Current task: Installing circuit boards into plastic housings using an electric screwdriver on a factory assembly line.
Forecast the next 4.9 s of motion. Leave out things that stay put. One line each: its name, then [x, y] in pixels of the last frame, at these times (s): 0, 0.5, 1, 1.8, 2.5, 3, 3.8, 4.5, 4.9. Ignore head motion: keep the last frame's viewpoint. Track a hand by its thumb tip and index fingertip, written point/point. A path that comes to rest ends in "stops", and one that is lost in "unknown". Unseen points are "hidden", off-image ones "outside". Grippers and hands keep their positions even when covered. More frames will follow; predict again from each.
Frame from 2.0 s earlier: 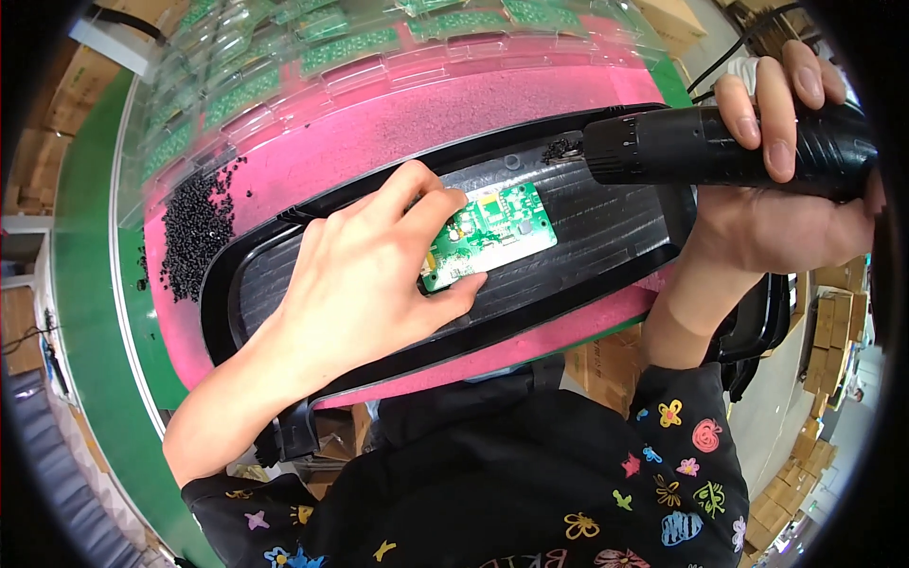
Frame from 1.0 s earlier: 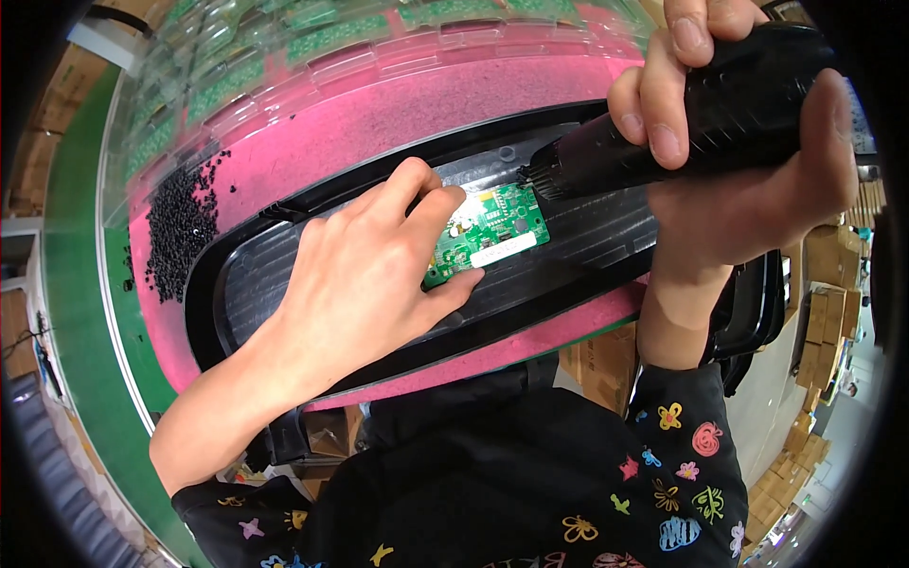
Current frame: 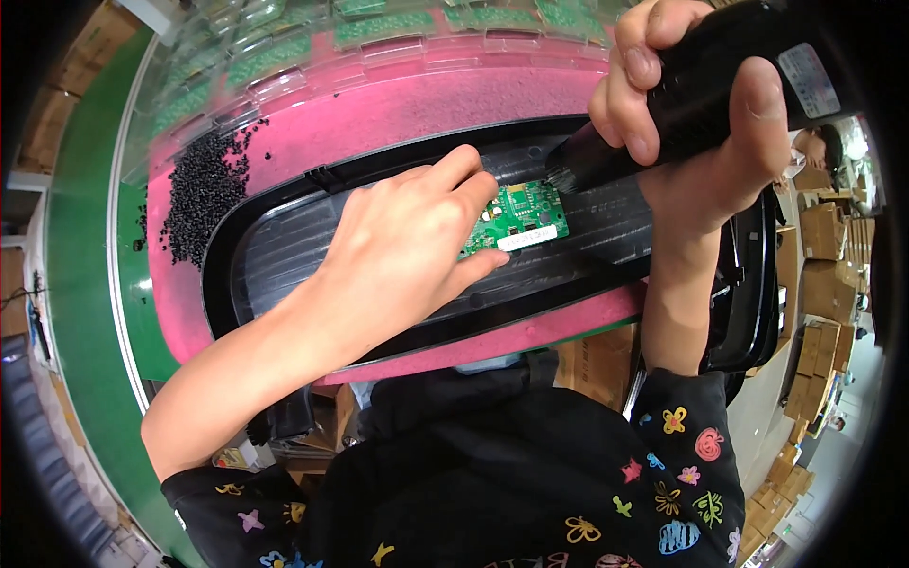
black electric screwdriver: [696, 99] [723, 158] [737, 198] [685, 212] [523, 116] [549, 85] [700, 206] [543, 343] [447, 345]
left hand: [485, 253]/[479, 197] [506, 250]/[495, 191] [495, 225]/[491, 208] [459, 151]/[455, 144] [408, 132]/[408, 116] [433, 162]/[435, 148] [474, 197]/[475, 173] [451, 148]/[444, 147] [466, 143]/[437, 140]
right hand: [787, 67]/[645, 24] [854, 161]/[790, 94] unknown

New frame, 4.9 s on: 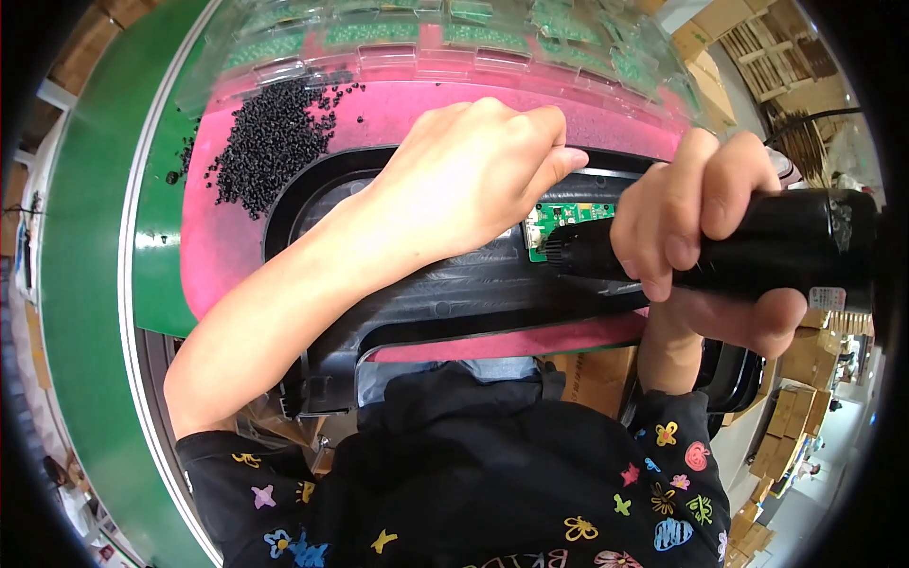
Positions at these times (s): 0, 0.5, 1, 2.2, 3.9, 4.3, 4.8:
black electric screwdriver: [717, 244] [712, 208] [728, 246] [764, 230] [653, 121] stops
black plastic housing: [504, 258] [504, 258] [504, 258] [504, 258] [543, 251] [582, 257] [439, 235]
green circuit board: [565, 224] [565, 224] [565, 224] [565, 224] [582, 240] [593, 271] [502, 188]
left hand: [561, 159]/[532, 150] [550, 175]/[535, 158] [522, 223]/[527, 193] [594, 234]/[570, 142] [351, 394]/[358, 324] [370, 433]/[390, 370] [233, 478]/[246, 387]
right hand: [801, 353]/[719, 199] [777, 304]/[648, 161] [829, 353]/[759, 204] [832, 317]/[779, 209] unknown

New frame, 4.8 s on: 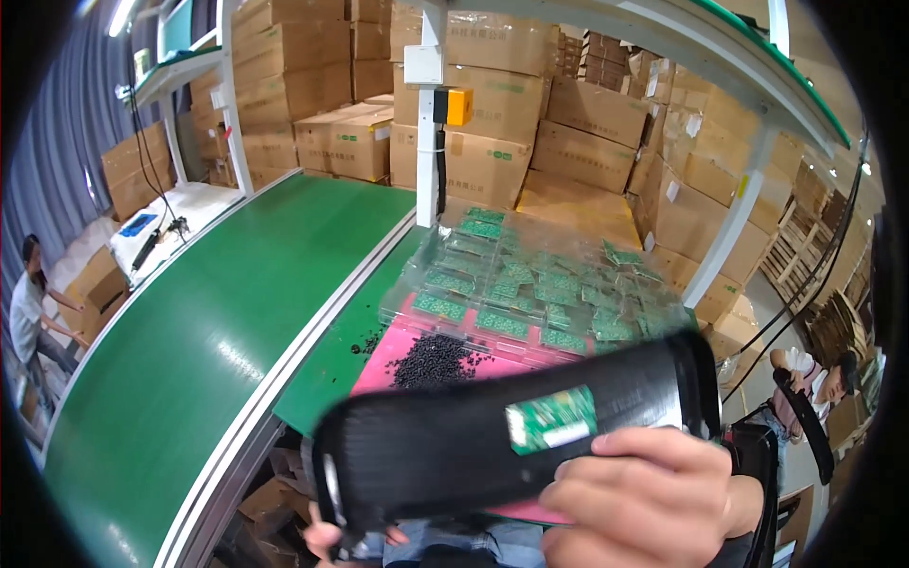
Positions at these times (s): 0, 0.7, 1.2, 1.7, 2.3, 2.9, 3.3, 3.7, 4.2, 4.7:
black plastic housing: [518, 433] [173, 348] [166, 362] [157, 378] stops
black plastic housing: hidden hidden [743, 499] [751, 498] [557, 479] [538, 469] [540, 472] [554, 469] stops
green circuit board: [551, 420] [173, 345] [161, 355] [149, 365] [149, 365] [149, 365] [149, 365] [149, 365] [149, 365] hidden
green circuit board: hidden hidden hidden hidden hidden hidden [476, 217] [509, 331] [608, 409] [583, 450]
left hand: [300, 530]/[350, 486] [186, 382]/[198, 367] [312, 379]/[329, 372] [392, 411]/[403, 421] [425, 454]/[418, 453] [416, 475]/[424, 458] [420, 473]/[416, 466] [458, 424]/[449, 362] [581, 415]/[583, 372] [549, 470]/[561, 431]
right hand: [567, 561]/[569, 552] [714, 559]/[722, 567] [763, 470]/[777, 467] [737, 514]/[740, 513] [604, 525]/[616, 512] [481, 246]/[483, 223] [491, 232]/[486, 202] [494, 354]/[504, 272] [629, 448]/[660, 378] [604, 475]/[613, 435]

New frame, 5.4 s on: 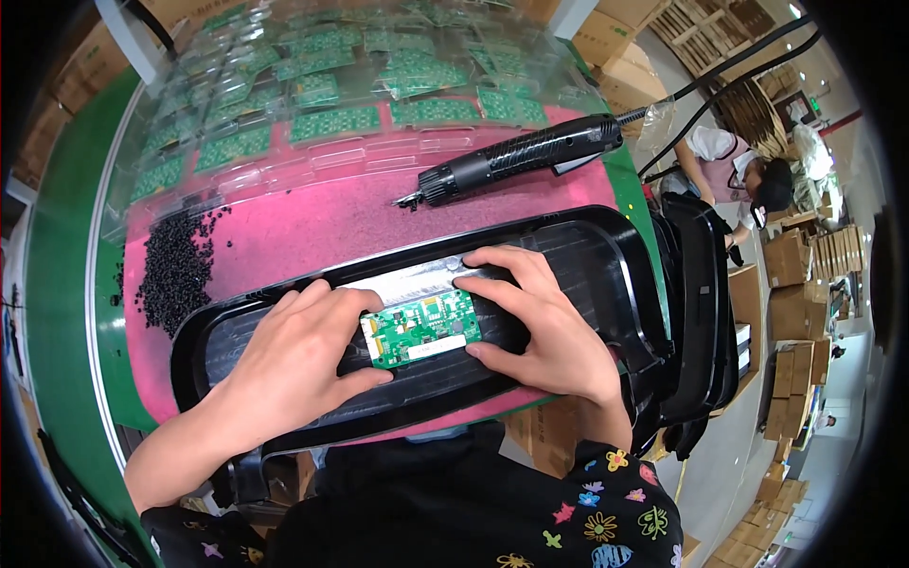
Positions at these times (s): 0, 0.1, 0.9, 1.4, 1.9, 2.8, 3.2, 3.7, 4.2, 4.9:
black electric screwdriver: [520, 156] [520, 156] [478, 100] [558, 245] [614, 327] [633, 309] [614, 204] [592, 169] [589, 305] [605, 361]
green circuit board: [422, 328] [422, 330] [417, 305] stops
left hand: [377, 376]/[375, 309] [378, 377]/[376, 306] [359, 334]/[344, 269] [374, 355]/[365, 325] [363, 362]/[349, 349] [365, 361]/[359, 348] [376, 370]/[370, 350] [370, 372]/[359, 356] [382, 358]/[374, 343] [396, 382]/[393, 347]
right hand: [483, 348]/[463, 281] [483, 348]/[465, 273] [505, 66]/[538, 49] [681, 160]/[589, 137] [784, 311]/[726, 251] [759, 362]/[693, 239] [601, 196]/[552, 152] [525, 167]/[501, 146] [748, 292]/[656, 219] [753, 436]/[711, 320]

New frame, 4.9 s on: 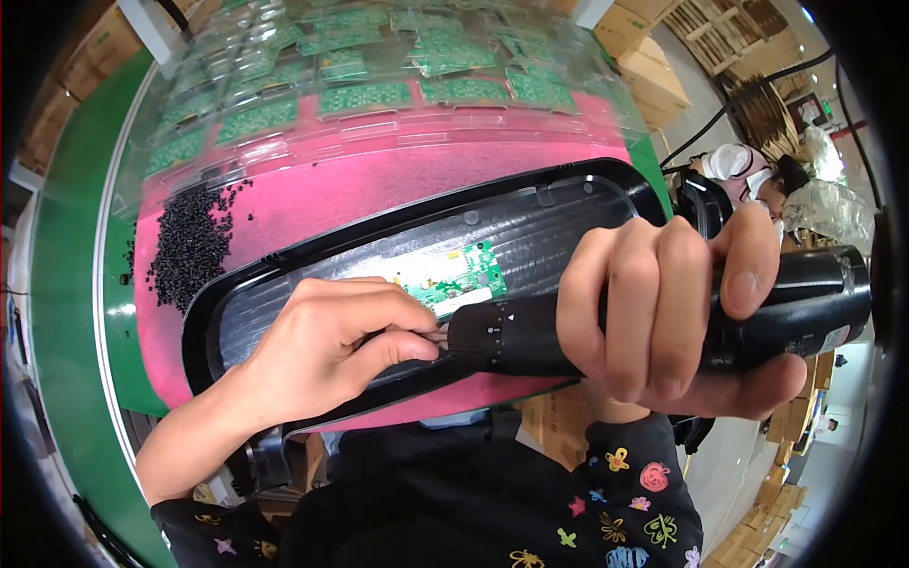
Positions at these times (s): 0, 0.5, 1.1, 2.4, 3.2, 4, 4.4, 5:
black electric screwdriver: [660, 319] [686, 233] [675, 212] [658, 342] [602, 209] [509, 94] [609, 210] [621, 238]
green circuit board: [452, 281] [444, 285] [444, 284] [431, 295] stops
left hand: [426, 359]/[424, 321] [398, 335]/[386, 270] [398, 331]/[390, 272] [396, 328]/[405, 307] [343, 253]/[347, 243] [360, 269]/[352, 257] [370, 292]/[366, 273] [379, 315]/[384, 272]
right hand: [792, 393]/[757, 275] [724, 264]/[644, 186] [659, 255]/[592, 187] [794, 481]/[791, 338] [493, 255]/[454, 167] [330, 195]/[343, 154] [620, 271]/[489, 161] [519, 348]/[463, 216]

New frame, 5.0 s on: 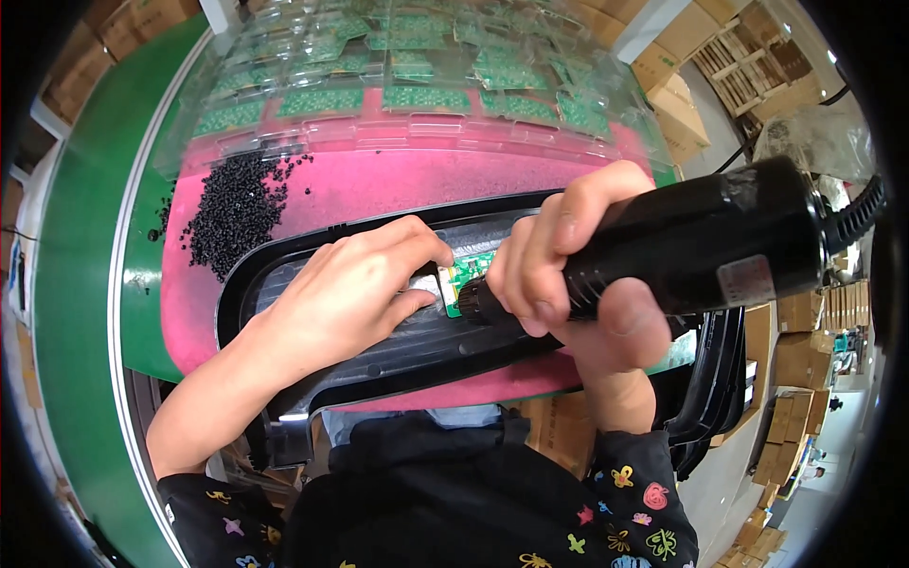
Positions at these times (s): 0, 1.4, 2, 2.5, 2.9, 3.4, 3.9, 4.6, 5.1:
black electric screwdriver: [660, 248] [563, 141] stops
black plastic housing: [447, 305] [443, 299] [315, 288] [41, 352] [61, 452] hidden hidden [71, 470] [71, 470]
black plastic housing: hidden hidden hidden hidden hidden [742, 352] [718, 312] [604, 296] [456, 320]
green circuit board: [466, 281] [505, 282] [325, 271] [122, 399] [65, 449] hidden hidden hidden hidden
left hand: [426, 301]/[440, 260] [274, 423]/[309, 403] [172, 511]/[153, 441] [97, 481]/[91, 435] [82, 449]/[80, 408] [126, 331]/[143, 311] [229, 296]/[247, 299] [263, 310]/[274, 298] [254, 328]/[255, 346]
right hand: [630, 292]/[562, 205] [650, 324]/[640, 244] unknown

